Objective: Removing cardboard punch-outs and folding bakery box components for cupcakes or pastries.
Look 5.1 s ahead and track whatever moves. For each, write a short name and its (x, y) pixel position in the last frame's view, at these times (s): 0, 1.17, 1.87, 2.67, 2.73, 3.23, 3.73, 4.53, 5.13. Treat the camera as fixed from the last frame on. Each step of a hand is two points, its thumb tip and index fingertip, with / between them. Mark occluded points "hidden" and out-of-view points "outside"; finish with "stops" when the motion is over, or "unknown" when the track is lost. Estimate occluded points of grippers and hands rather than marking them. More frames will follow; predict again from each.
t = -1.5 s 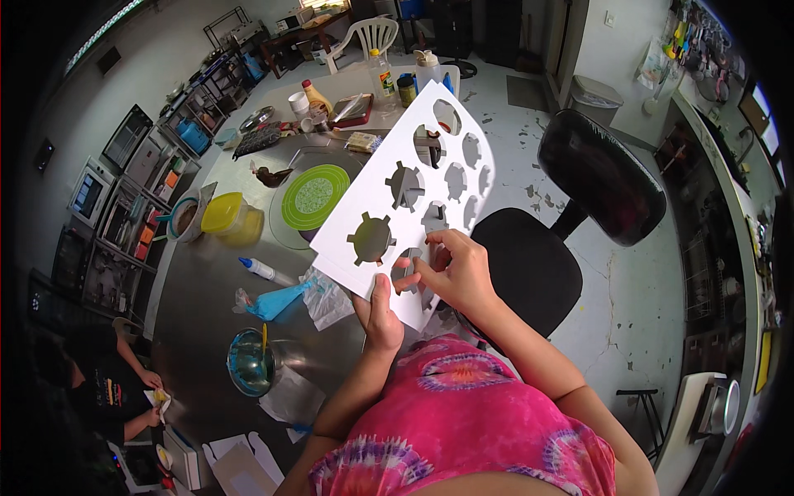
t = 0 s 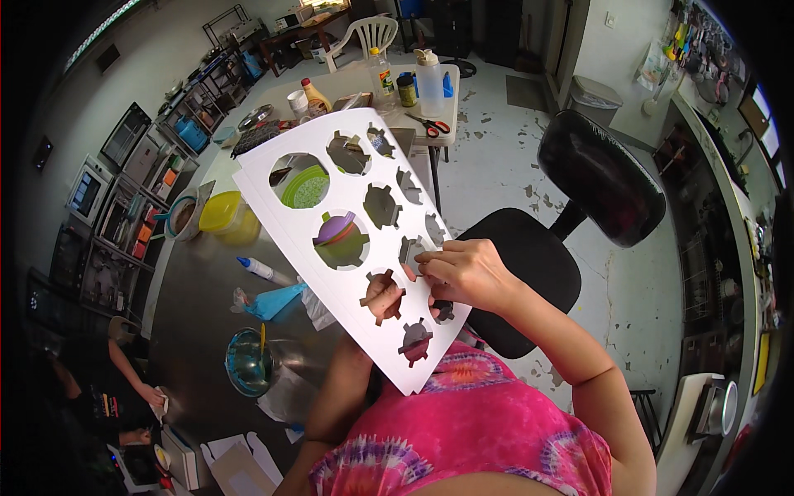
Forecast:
cardboard cupcake insert with twelve holes: (378, 238) (364, 248) (346, 239) (336, 258) (341, 262) (345, 291) (367, 300) (380, 322) (376, 292)
left hand: (396, 284)/(408, 274) (388, 291)/(399, 279) (391, 294)/(390, 279) (386, 304)/(380, 297) (389, 307)/(382, 300) (374, 300)/(388, 290) (362, 287)/(377, 286) (379, 312)/(403, 290) (345, 296)/(369, 289)
right hand: (439, 288)/(433, 272) (433, 288)/(422, 272) (444, 271)/(450, 265) (444, 280)/(455, 244) (444, 281)/(455, 246) (447, 285)/(441, 253) (461, 256)/(457, 226) (429, 279)/(426, 242) (409, 260)/(399, 217)

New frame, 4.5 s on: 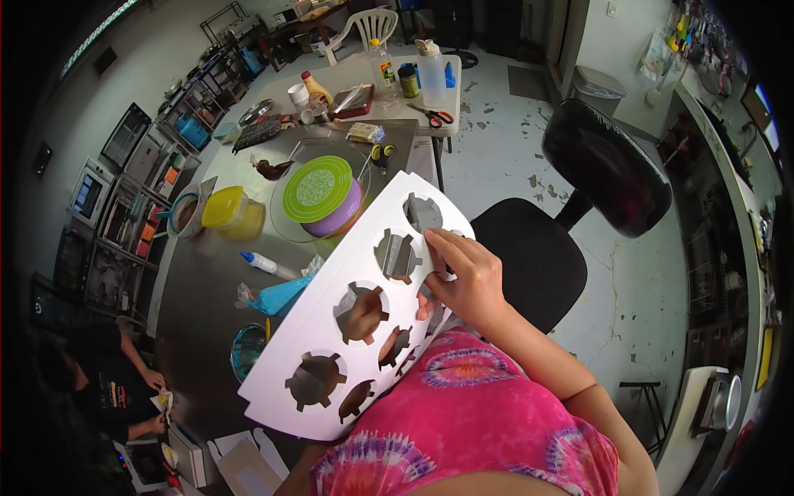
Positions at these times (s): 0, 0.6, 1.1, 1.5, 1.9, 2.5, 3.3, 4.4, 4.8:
cardboard cupcake insert with twelve holes: (385, 316) (380, 285) (387, 275) (389, 274) (384, 269) (396, 263) (382, 272) (386, 277) (389, 281)
left hand: (384, 306)/(408, 283) (349, 290)/(373, 283) (373, 251)/(390, 260) (376, 258)/(395, 264) (357, 248)/(387, 253) (390, 273)/(407, 278) (366, 277)/(386, 276) (371, 276)/(383, 273) (373, 284)/(387, 280)
right hand: (434, 271)/(430, 234) (413, 252)/(402, 209) (420, 240)/(420, 219) (420, 236)/(416, 217) (408, 224)/(410, 200) (420, 239)/(429, 247) (421, 290)/(416, 276) (394, 320)/(401, 291) (394, 318)/(404, 303)

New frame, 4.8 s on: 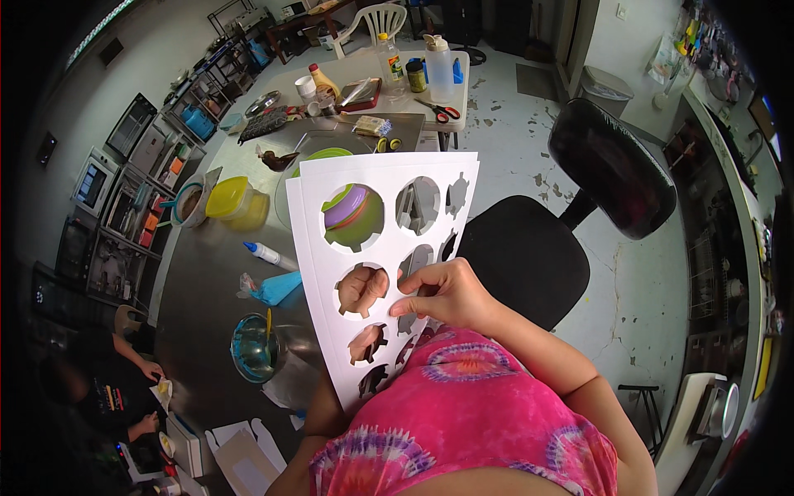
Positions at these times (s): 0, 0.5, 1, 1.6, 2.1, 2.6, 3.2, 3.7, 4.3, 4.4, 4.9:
cardboard cupcake insert with twelve holes: (392, 273) (398, 270) (387, 266) (402, 268) (387, 264) (407, 264) (442, 268) (432, 285) (426, 293) (427, 288) (439, 282)
left hand: (376, 275)/(390, 272) (384, 272)/(398, 272) (359, 245)/(384, 252) (384, 252)/(406, 263) (361, 247)/(382, 261) (318, 259)/(339, 247) (425, 236)/(406, 190) (423, 245)/(400, 228) (424, 257)/(396, 241) (424, 260)/(399, 244) (410, 268)/(380, 243)
right hand: (396, 310)/(407, 296) (399, 306)/(409, 303) (411, 291)/(405, 264) (425, 233)/(415, 211) (431, 225)/(429, 189) (477, 178)/(473, 142) (459, 220)/(432, 182) (449, 243)/(439, 214) (440, 250)/(453, 231) (442, 255)/(452, 236) (456, 250)/(461, 235)

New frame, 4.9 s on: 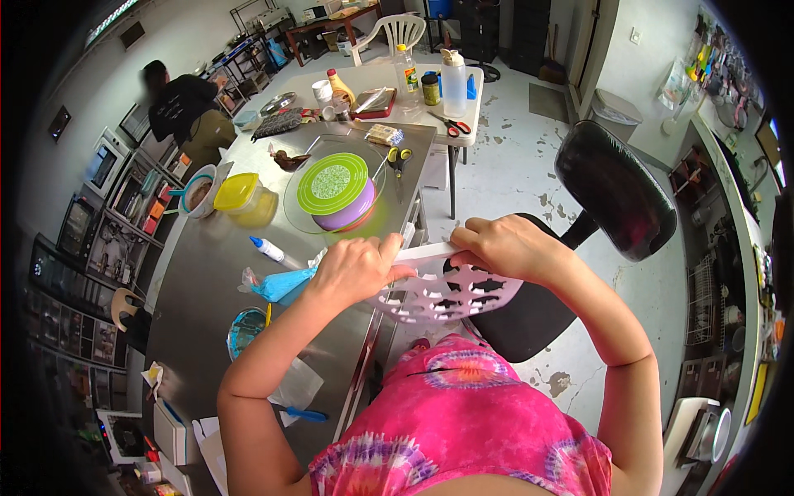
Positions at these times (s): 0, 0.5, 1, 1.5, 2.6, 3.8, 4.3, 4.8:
cardboard cupcake insert with twelve holes: (440, 288) (432, 287) (417, 285) (407, 282) (436, 290) (413, 293) (418, 296) (430, 282)
left hand: (413, 273)/(386, 246) (406, 276)/(383, 265) (384, 266)/(390, 252) (371, 266)/(376, 246) (359, 262)/(359, 255) (425, 240)/(416, 237) (425, 236)/(417, 234) (419, 225)/(409, 219)
right hand: (459, 258)/(465, 245) (454, 268)/(464, 257) (466, 256)/(446, 224) (462, 234)/(464, 226) (506, 242)/(510, 238) (451, 243)/(457, 239) (450, 235)/(458, 228) (449, 223)/(458, 169)

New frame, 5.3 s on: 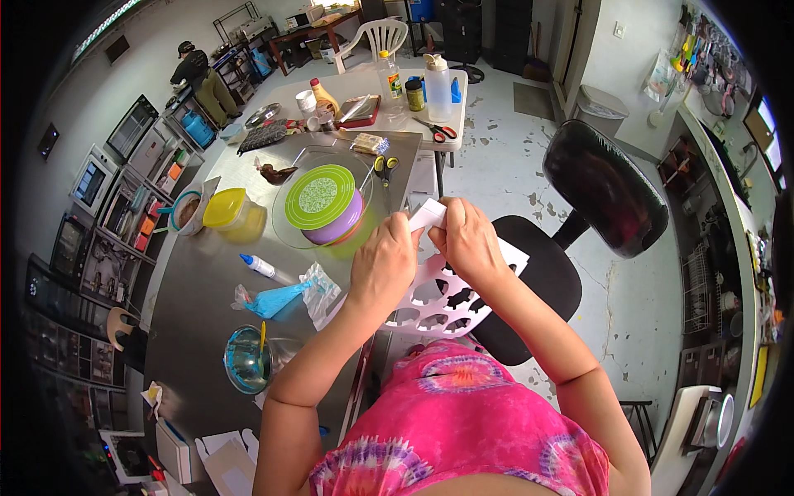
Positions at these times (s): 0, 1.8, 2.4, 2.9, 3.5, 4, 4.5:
cardboard cupcake insert with twelve holes: (440, 288) (427, 293) (447, 291) (445, 289) (444, 290) (442, 296) (453, 297)
left hand: (418, 232)/(402, 220) (410, 232)/(390, 227) (407, 241)/(386, 237) (405, 240)/(389, 228) (396, 265)/(394, 231) (393, 267)/(389, 232) (407, 266)/(402, 239)
right hand: (437, 227)/(444, 208) (450, 279)/(433, 255) (422, 285)/(427, 268) (421, 287)/(427, 267) (412, 296)/(415, 285) (440, 258)/(448, 223) (444, 252)/(444, 222)

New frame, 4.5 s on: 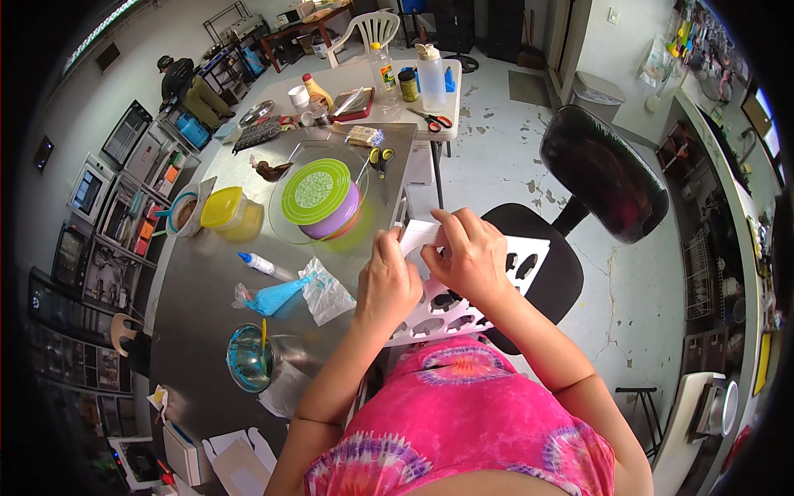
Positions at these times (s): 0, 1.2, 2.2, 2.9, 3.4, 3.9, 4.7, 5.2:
cardboard cupcake insert with twelve holes: (453, 288) (443, 315) outside (283, 474) stops
left hand: (405, 258)/(399, 230) (388, 318)/(378, 308) outside outside outside outside outside outside
right hand: (442, 242)/(441, 212) (443, 312)/(471, 290) (329, 490)/outside (328, 478)/(321, 477) (327, 480)/(323, 481) (328, 482)/(324, 480) (322, 481)/(309, 473) (326, 481)/(300, 471)

